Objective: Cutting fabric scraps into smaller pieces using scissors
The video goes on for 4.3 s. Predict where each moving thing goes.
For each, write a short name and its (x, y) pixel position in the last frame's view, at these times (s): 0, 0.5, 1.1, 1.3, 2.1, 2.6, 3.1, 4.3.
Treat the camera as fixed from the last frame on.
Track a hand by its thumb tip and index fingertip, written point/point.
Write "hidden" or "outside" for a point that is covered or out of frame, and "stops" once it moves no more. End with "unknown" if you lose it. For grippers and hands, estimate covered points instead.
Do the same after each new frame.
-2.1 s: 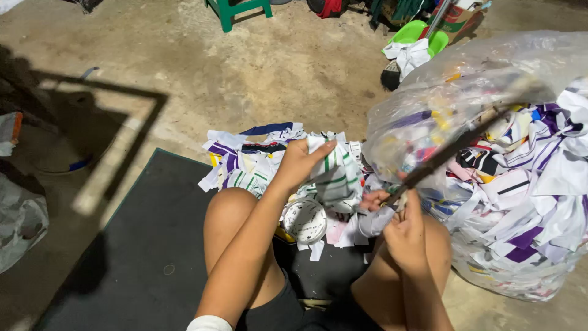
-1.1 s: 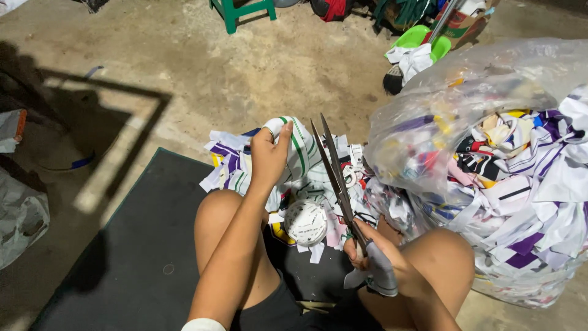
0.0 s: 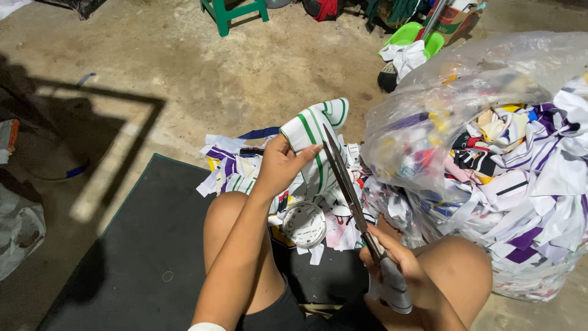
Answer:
white fabric scrap with green stripes: (314, 138) (321, 149) stops
left hand: (317, 148)/(314, 133) (331, 164)/(304, 166) (339, 175)/(335, 159) (333, 165)/(334, 157) (331, 166)/(333, 160) (331, 167)/(332, 158) (332, 167)/(331, 159) (330, 166)/(329, 154)

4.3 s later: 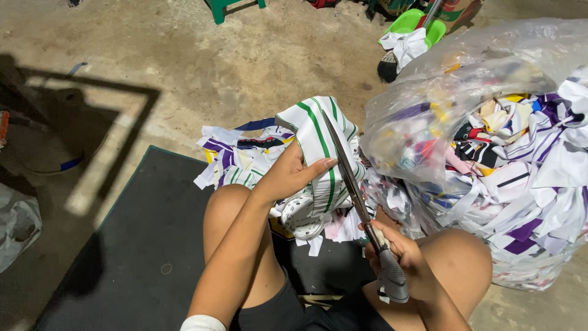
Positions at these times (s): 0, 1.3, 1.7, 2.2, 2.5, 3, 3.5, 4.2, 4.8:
left hand: (331, 160)/(329, 148) (337, 171)/(338, 137) (336, 172)/(337, 134) (335, 171)/(337, 135) (336, 171)/(337, 139) (335, 170)/(335, 149) (334, 172)/(335, 147) (333, 172)/(334, 157) (332, 174)/(331, 145)
right hand: (382, 253)/(363, 224) (382, 251)/(360, 227) (376, 250)/(360, 229) (382, 251)/(360, 226) (381, 250)/(361, 228) (384, 253)/(360, 230) (379, 252)/(360, 229) (369, 255)/(359, 232) (365, 261)/(359, 233)

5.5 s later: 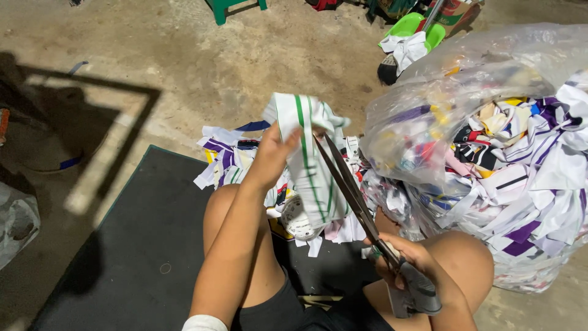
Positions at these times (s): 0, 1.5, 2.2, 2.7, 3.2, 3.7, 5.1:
large scissors with cloth-wrapped handles: (367, 222) (360, 224) (362, 223) (361, 222) (369, 213) (364, 209) (362, 211)
white fabric scrap with green stripes: (308, 147) (296, 129) (300, 133) (307, 136) (335, 147) stops
left hand: (299, 131)/(303, 114) (310, 146)/(272, 88) (316, 141)/(291, 94) (323, 155)/(299, 101) (350, 176)/(330, 112) (351, 176)/(332, 111) (350, 186)/(339, 120)
right hand: (388, 268)/(366, 243) (391, 287)/(354, 246) (388, 288)/(351, 235) (386, 287)/(353, 232) (380, 268)/(356, 223) (366, 256)/(352, 215) (368, 276)/(351, 224)

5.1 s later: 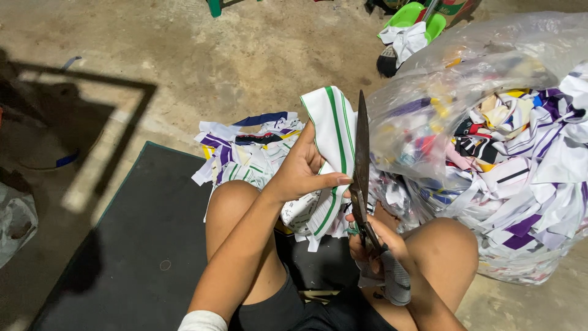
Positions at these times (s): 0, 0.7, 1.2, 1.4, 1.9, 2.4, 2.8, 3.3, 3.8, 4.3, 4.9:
large scissors with cloth-wrapped handles: (360, 206) (358, 206) (359, 207) (357, 206) (357, 206) (358, 206) (358, 206) (359, 208) (357, 207) (358, 208) (351, 227)
white fabric scrap with green stripes: (334, 145) (328, 143) (328, 143) (329, 143) (327, 145) (330, 145) (330, 145) (333, 145) (333, 145) (331, 146) (287, 151)
left hand: (347, 181)/(336, 113) (337, 158)/(332, 126) (339, 161)/(332, 126) (339, 160)/(334, 125) (339, 165)/(333, 126) (342, 167)/(337, 130) (342, 168)/(338, 131) (343, 172)/(340, 130) (342, 173)/(339, 130) (328, 149)/(333, 132) (281, 117)/(273, 137)
right hand: (367, 272)/(349, 219) (377, 237)/(346, 218) (364, 247)/(350, 221) (362, 250)/(349, 223) (362, 268)/(349, 225) (360, 263)/(350, 222) (360, 253)/(350, 226) (361, 260)/(349, 225) (359, 268)/(348, 228) (364, 257)/(351, 222) (374, 264)/(354, 246)

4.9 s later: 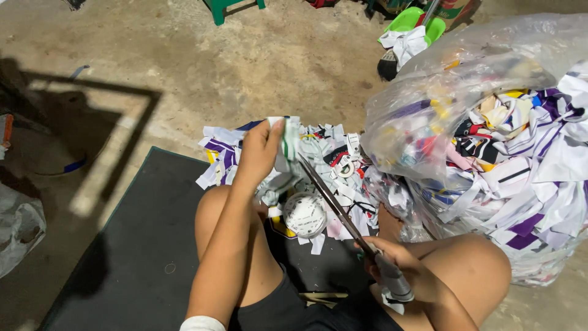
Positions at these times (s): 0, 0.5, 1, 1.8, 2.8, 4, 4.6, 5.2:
large scissors with cloth-wrapped handles: (351, 228) (365, 223) (371, 231) (379, 225) (372, 209) (369, 206) stops
white fabric scrap with green stripes: (287, 154) (295, 146) (315, 97) (335, 117) (341, 128) stops
left hand: (280, 121)/(273, 141) (284, 116)/(292, 119) (290, 80)/(298, 65) (314, 101)/(324, 95) (346, 143)/(336, 98) (338, 140)/(335, 100) stops
right hand: (374, 264)/(355, 247) (385, 250)/(362, 238) (390, 274)/(373, 238) (399, 297)/(397, 282) (378, 266)/(362, 212) (377, 266)/(360, 215) (373, 251)/(360, 216) (371, 258)/(358, 219)

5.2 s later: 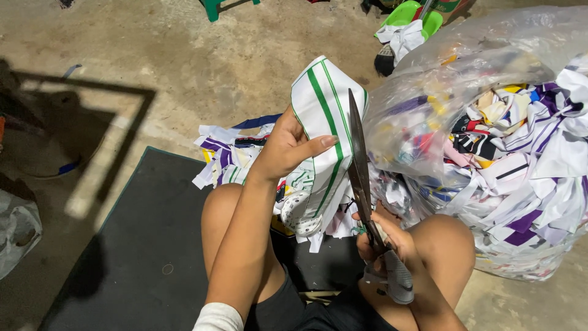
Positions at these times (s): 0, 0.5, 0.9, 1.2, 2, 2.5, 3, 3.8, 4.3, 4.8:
large scissors with cloth-wrapped handles: (364, 203) (361, 202) (360, 202) (360, 202) (360, 200) (359, 198) (362, 205) (341, 224) (367, 188) (391, 170)
white fabric scrap with green stripes: (330, 125) (328, 125) (327, 125) (325, 125) (325, 125) (324, 124) (323, 124) (285, 128) (301, 156) (308, 125)
left hand: (332, 141)/(328, 100) (330, 138)/(327, 99) (329, 139)/(326, 100) (328, 140)/(324, 99) (327, 141)/(323, 99) (327, 141)/(323, 103) (325, 138)/(322, 98) (246, 93)/(252, 100) (291, 121)/(297, 127) (263, 113)/(272, 119)
right hand: (366, 258)/(353, 218) (395, 247)/(352, 220) (384, 252)/(352, 220) (364, 264)/(353, 220) (387, 251)/(355, 217) (371, 246)/(355, 219) (377, 249)/(354, 220) (349, 252)/(364, 252) (357, 211)/(359, 200) (379, 182)/(376, 183)

